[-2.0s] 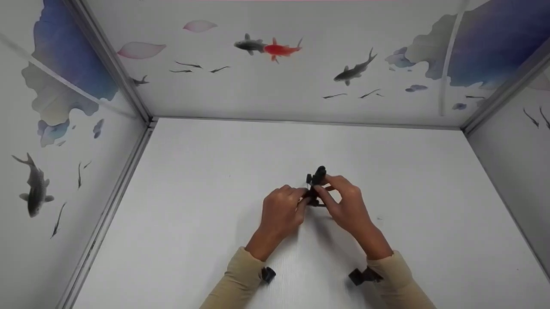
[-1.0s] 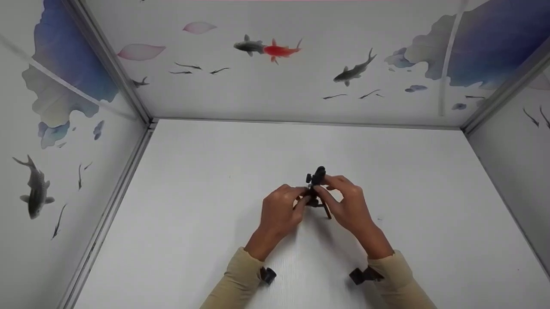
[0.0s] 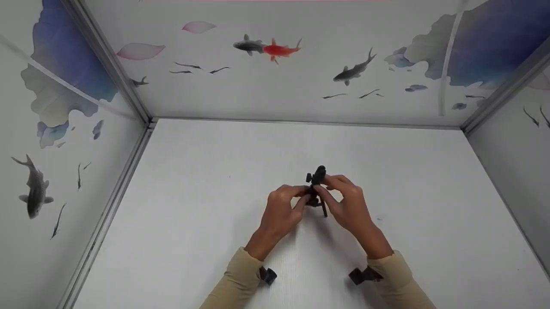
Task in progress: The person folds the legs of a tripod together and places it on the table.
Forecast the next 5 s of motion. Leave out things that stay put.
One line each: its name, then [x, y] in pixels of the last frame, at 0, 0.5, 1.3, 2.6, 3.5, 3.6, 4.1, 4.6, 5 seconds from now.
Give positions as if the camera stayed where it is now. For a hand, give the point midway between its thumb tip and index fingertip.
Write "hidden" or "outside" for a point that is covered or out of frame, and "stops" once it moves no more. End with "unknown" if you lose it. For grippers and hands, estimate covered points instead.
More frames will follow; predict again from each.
left hand: [314, 193] [314, 193] [314, 193] [309, 202] [309, 204] [309, 205] [310, 208] stops
right hand: [319, 183] [319, 184] [320, 184] [322, 186] [322, 208] stops

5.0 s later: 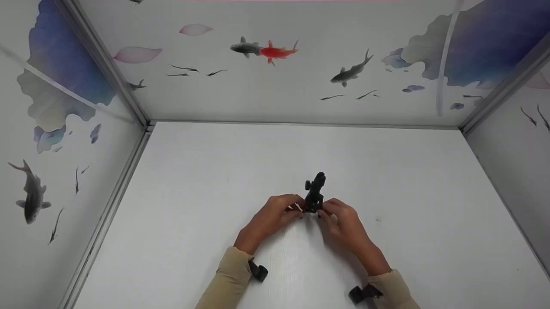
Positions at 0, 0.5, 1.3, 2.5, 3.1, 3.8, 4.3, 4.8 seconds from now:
right hand: [321, 211] [321, 212] [318, 217] [318, 218] [317, 218] [318, 223] [321, 213] [320, 213]

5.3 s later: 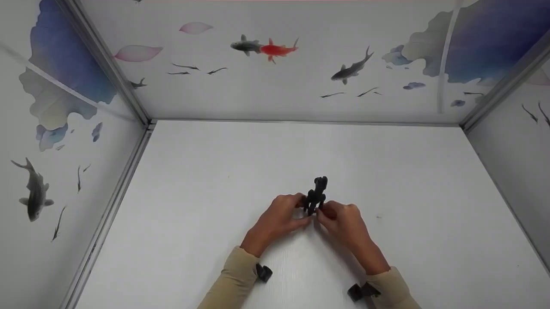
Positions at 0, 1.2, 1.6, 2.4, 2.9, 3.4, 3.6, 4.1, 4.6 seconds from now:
black mini tripod: [315, 197] [317, 197] [317, 197] [318, 199] [316, 199] [311, 196] [311, 194] [306, 198] [306, 204]
left hand: [313, 210] [315, 212] [315, 212] [320, 186] [325, 186] [311, 180] [303, 178] [285, 191] [282, 200]

